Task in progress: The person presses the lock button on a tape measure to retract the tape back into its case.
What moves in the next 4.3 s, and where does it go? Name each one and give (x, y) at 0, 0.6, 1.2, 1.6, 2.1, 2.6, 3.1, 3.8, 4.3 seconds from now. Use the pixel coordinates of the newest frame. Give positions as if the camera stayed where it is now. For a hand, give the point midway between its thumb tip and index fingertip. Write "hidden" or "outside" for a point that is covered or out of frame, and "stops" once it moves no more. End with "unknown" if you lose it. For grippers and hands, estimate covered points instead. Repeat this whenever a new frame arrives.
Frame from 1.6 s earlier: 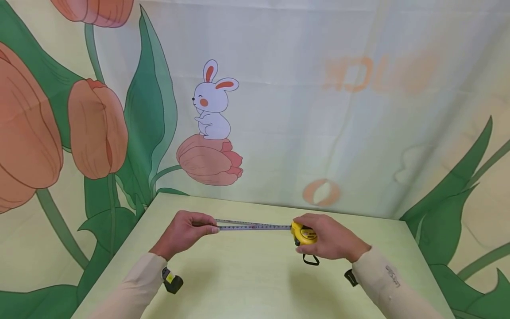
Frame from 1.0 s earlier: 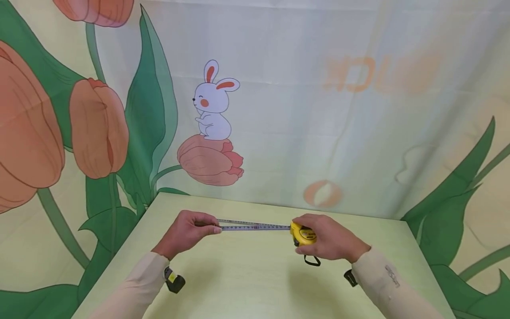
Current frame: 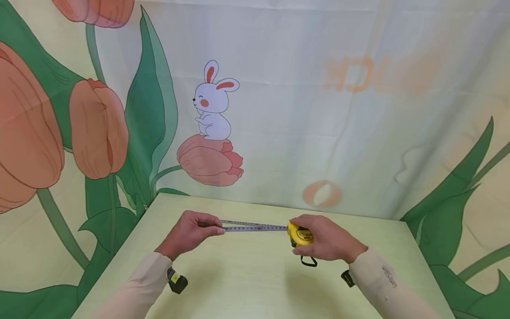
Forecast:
yellow tape measure with black strap: (300, 235) (298, 235) (296, 235) (295, 236) (293, 236) (291, 236) (289, 236) (285, 234) (284, 235)
right hand: (281, 230) (279, 232) (277, 232) (277, 233) (275, 232) (273, 232) (271, 232) (268, 232) (266, 231)

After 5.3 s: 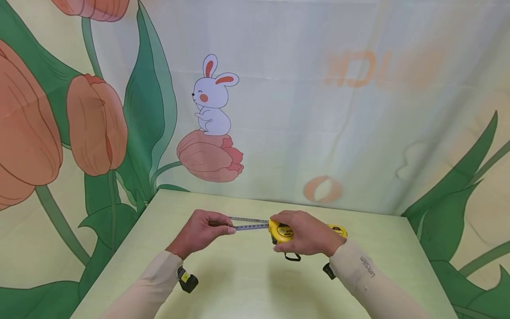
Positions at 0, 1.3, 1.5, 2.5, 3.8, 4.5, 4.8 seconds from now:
yellow tape measure with black strap: (281, 231) (279, 232) (278, 232) (274, 234) (269, 235) (267, 236) (265, 236)
left hand: (231, 222) (235, 222) (235, 222) (237, 223) (240, 225) stops
right hand: (265, 227) (262, 227) (261, 228) (257, 229) (252, 230) stops

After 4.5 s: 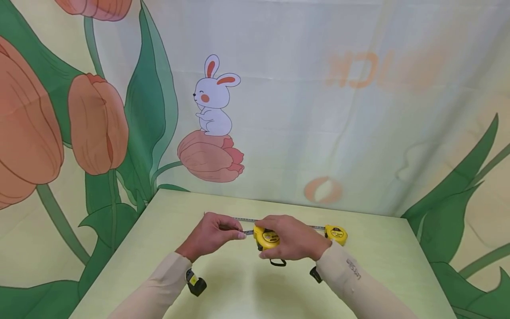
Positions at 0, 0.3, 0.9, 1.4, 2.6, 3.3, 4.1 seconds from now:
yellow tape measure with black strap: (267, 237) (265, 237) (264, 238) (261, 245) (238, 283) (228, 286) (230, 281)
left hand: (241, 226) (242, 226) (243, 226) (243, 228) (232, 266) (225, 269) (215, 233)
right hand: (251, 231) (250, 232) (248, 234) (245, 241) (233, 272) (227, 275) (261, 242)

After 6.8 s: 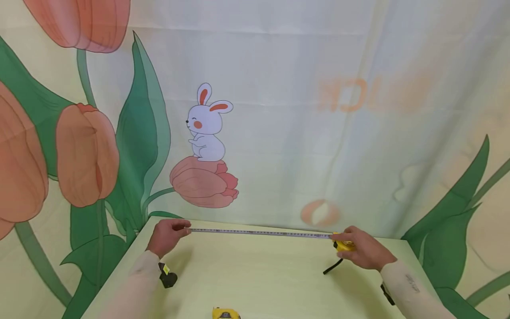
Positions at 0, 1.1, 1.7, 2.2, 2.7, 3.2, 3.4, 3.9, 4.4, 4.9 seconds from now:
yellow tape measure with black strap: (344, 243) (345, 240) (343, 238) (345, 237) (343, 236) (342, 236) (340, 236) (339, 236) stops
right hand: (319, 237) (323, 241) (319, 228) (322, 227) (320, 227) (319, 227) (318, 228) stops

